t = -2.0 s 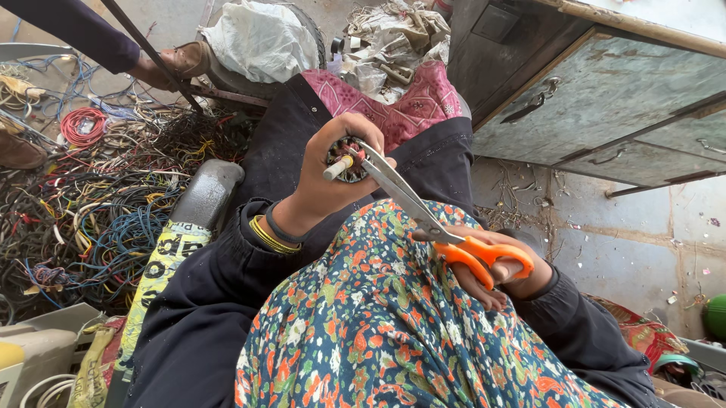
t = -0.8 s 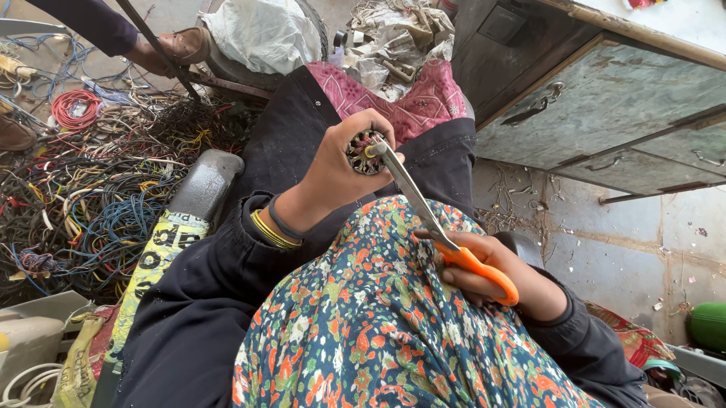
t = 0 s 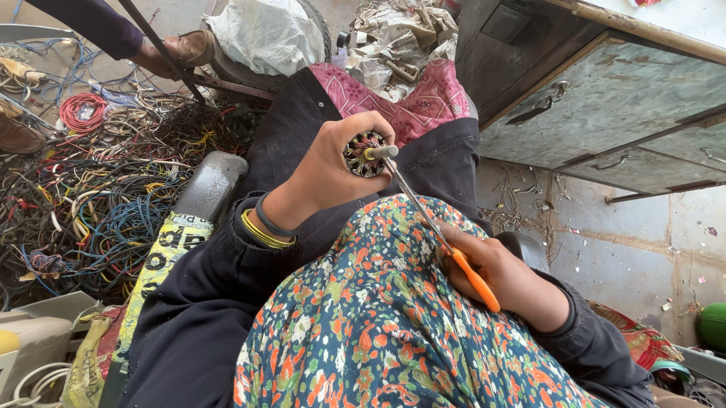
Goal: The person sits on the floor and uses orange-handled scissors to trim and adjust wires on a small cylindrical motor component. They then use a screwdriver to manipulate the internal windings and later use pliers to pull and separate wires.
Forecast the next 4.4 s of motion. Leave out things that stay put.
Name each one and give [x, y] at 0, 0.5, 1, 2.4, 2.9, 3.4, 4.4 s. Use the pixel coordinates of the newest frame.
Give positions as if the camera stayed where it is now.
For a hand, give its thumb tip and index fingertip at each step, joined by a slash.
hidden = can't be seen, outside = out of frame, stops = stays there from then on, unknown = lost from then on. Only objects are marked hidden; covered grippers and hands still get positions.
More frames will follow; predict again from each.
orange-handled scissors: [438, 233] [439, 218] [443, 234] [495, 211] [474, 238] [434, 216] [436, 180]
cylindrical motor rotor with shaft: [366, 155] [360, 163] [356, 177] [309, 142] [393, 175] [382, 162] [379, 163]
left hand: [391, 174]/[390, 148] [375, 195]/[384, 167] [365, 220]/[378, 194] [349, 155]/[329, 129] [421, 205]/[436, 170] [415, 174]/[412, 162] [416, 166]/[409, 154]
right hand: [450, 273]/[436, 230] [465, 255]/[449, 201] [468, 269]/[449, 224] [501, 285]/[501, 208] [510, 302]/[470, 235] [493, 255]/[466, 230] [462, 209]/[484, 176]

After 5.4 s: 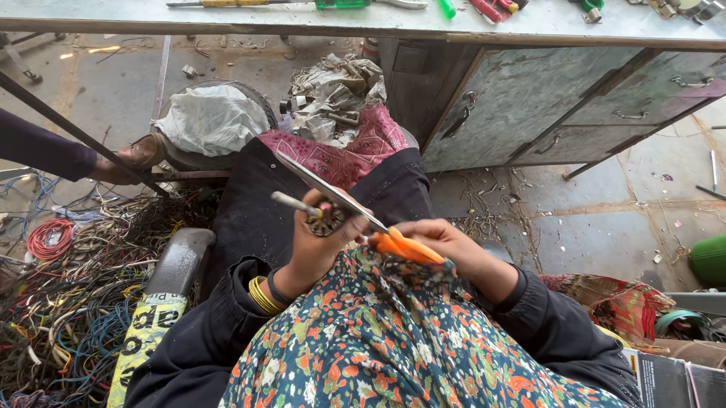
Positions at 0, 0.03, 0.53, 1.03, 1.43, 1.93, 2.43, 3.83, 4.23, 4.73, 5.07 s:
orange-handled scissors: [365, 218] [365, 215] [330, 191] [322, 166] [409, 188] [379, 189] [359, 228] [358, 208] [356, 216] [357, 240] [348, 249]
cylindrical motor rotor with shaft: [324, 216] [324, 216] [294, 210] [281, 180] [250, 81] [256, 77] [214, 95] [204, 156] [216, 160] [207, 146] [235, 141]
left hand: [358, 217]/[346, 201] [357, 214]/[343, 201] [328, 195]/[310, 183] [323, 171]/[296, 149] [316, 93]/[278, 56] [313, 90]/[283, 52] [294, 104]/[243, 62] [256, 173]/[233, 140] [270, 178]/[246, 150] [265, 177]/[250, 145] [282, 173]/[273, 139]
right hand: [411, 240]/[385, 234] [413, 233]/[387, 230] [378, 226]/[379, 196] [374, 219]/[372, 181] [448, 242]/[399, 219] [452, 232]/[371, 222] [426, 284]/[362, 267] [367, 263]/[377, 202] [367, 278]/[361, 210] [406, 259]/[386, 295] [412, 282]/[384, 307]

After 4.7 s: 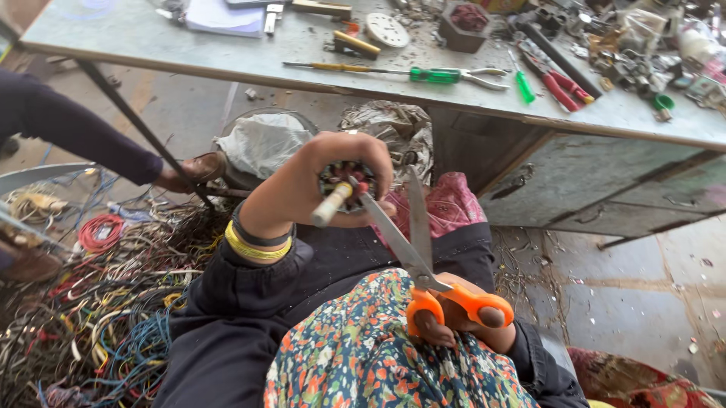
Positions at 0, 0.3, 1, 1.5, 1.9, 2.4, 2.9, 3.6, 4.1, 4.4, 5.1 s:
orange-handled scissors: [422, 275] [416, 282] [408, 266] [404, 261] [406, 261] [410, 252] [414, 240] [406, 239] [404, 239] [401, 234] [460, 219]
cylindrical motor rotor with shaft: [347, 186] [360, 183] [358, 168] [361, 170] [361, 171] [367, 158] [368, 149] [358, 138] [360, 138] [355, 128] [353, 140]
left hand: [384, 216]/[382, 190] [389, 213]/[391, 186] [382, 195]/[391, 166] [380, 200]/[387, 168] [381, 195]/[387, 168] [383, 183]/[388, 154] [388, 172]/[386, 137] [391, 126]/[375, 117] [390, 120]/[373, 116] [375, 118]/[358, 107] [387, 179]/[381, 133]
right hand: [468, 301]/[440, 331] [476, 323]/[440, 342] [455, 315]/[418, 315] [436, 321]/[416, 309] [418, 321]/[407, 297] [450, 302]/[420, 305] [448, 294]/[422, 292] [476, 266]/[428, 307] [469, 266]/[411, 312] [460, 275]/[407, 306] [457, 263]/[502, 246]

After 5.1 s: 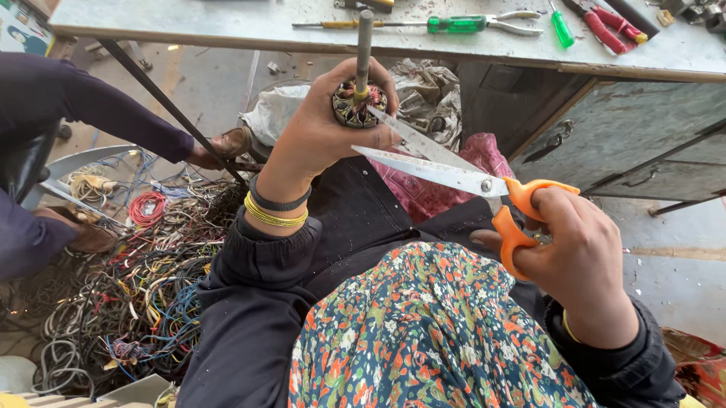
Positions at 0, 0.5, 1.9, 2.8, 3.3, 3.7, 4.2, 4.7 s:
orange-handled scissors: [481, 185] [491, 193] [490, 184] [509, 190] [524, 192] [517, 196] [471, 198] [506, 178]
cylindrical motor rotor with shaft: [360, 103] [372, 112] [396, 143] [398, 158] [406, 157] [409, 153] [392, 116] [403, 126]
left hand: [398, 144]/[390, 94] [401, 135]/[389, 98] [426, 152]/[411, 122] [424, 206]/[449, 126] [426, 203]/[437, 154] [440, 191]/[434, 152] [410, 127]/[402, 88] [412, 140]/[407, 94]
right hand: [478, 232]/[527, 212] [498, 240]/[544, 221] [477, 218]/[526, 188] [501, 225]/[548, 200] [523, 228]/[576, 209] [527, 223]/[564, 217] [481, 256]/[493, 241] [493, 214]/[547, 205]

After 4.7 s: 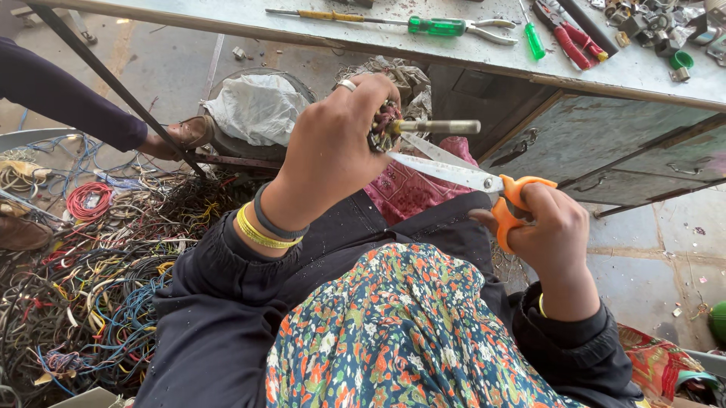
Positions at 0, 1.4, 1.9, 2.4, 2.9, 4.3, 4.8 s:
orange-handled scissors: [483, 182] [469, 197] [468, 199] [466, 202] [456, 215] [469, 212] [482, 212]
cylindrical motor rotor with shaft: [386, 127] [389, 148] [389, 141] [383, 135] [384, 139] [393, 145] [394, 153]
left hand: [395, 142]/[392, 94] [411, 180]/[405, 145] [412, 162]/[405, 129] [408, 152]/[400, 119] [405, 159]/[400, 123] [416, 167]/[410, 131] [415, 182]/[407, 146]
right hand: [470, 218]/[522, 210] [465, 244]/[506, 221] [467, 247]/[503, 234] [470, 251]/[482, 235] [473, 268]/[474, 252] [465, 253]/[510, 248] [489, 237]/[524, 237]

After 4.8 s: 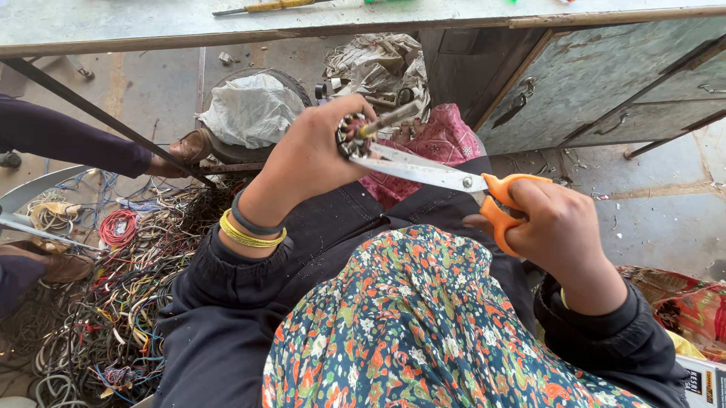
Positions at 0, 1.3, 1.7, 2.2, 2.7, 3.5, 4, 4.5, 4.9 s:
orange-handled scissors: [463, 182] [448, 196] [453, 187] [447, 194] [440, 200] [451, 208] [426, 198] [424, 188] [433, 178]
cylindrical motor rotor with shaft: [356, 136] [354, 144] [364, 141] [363, 135] [361, 132] [353, 127] [351, 132] [358, 117] [363, 122]
left hand: [384, 162]/[368, 126] [387, 153]/[373, 125] [397, 150]/[381, 119] [389, 155]/[377, 122] [378, 149]/[373, 115] [381, 160]/[381, 125] [367, 151]/[364, 114] [373, 130]/[364, 100] [376, 141]/[372, 117]
right hand: [473, 208]/[510, 203] [454, 250]/[494, 225] [454, 234]/[493, 208] [452, 238]/[484, 224] [461, 253]/[465, 238] [512, 272]/[474, 251] [450, 250]/[447, 238] [431, 227]/[441, 227] [438, 214]/[457, 208]

